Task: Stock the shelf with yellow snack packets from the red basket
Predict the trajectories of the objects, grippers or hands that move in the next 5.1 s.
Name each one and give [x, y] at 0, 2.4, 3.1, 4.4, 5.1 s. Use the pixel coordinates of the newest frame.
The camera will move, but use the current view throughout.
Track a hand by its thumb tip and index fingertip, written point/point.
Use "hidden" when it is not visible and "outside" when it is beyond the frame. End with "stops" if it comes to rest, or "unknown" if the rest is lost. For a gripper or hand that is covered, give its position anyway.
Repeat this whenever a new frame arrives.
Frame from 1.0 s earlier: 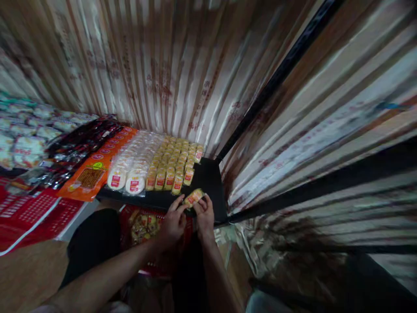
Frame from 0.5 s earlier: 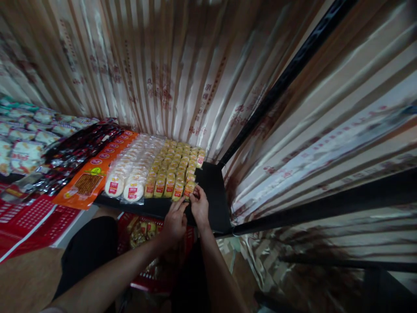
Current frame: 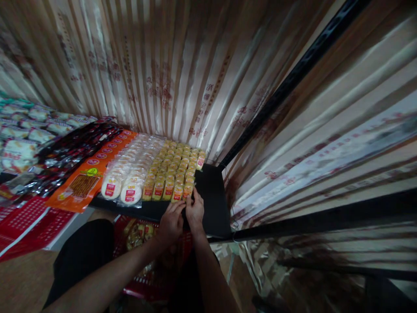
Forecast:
yellow snack packet with red label: hidden hidden [159, 248] [192, 202] [187, 198]
left hand: [180, 218]/[187, 205] [150, 259]/[155, 250] [153, 241]/[150, 250] [180, 221]/[183, 215] [175, 211]/[180, 205]

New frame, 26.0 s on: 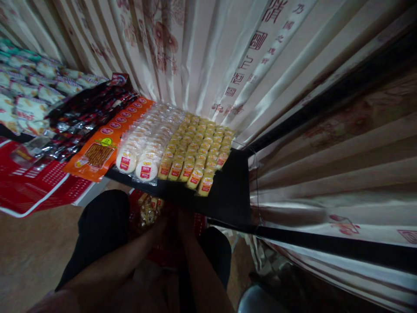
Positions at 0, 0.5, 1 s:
right hand: [179, 212]/[177, 209] [176, 221]/[176, 214] [194, 236]/[202, 219]

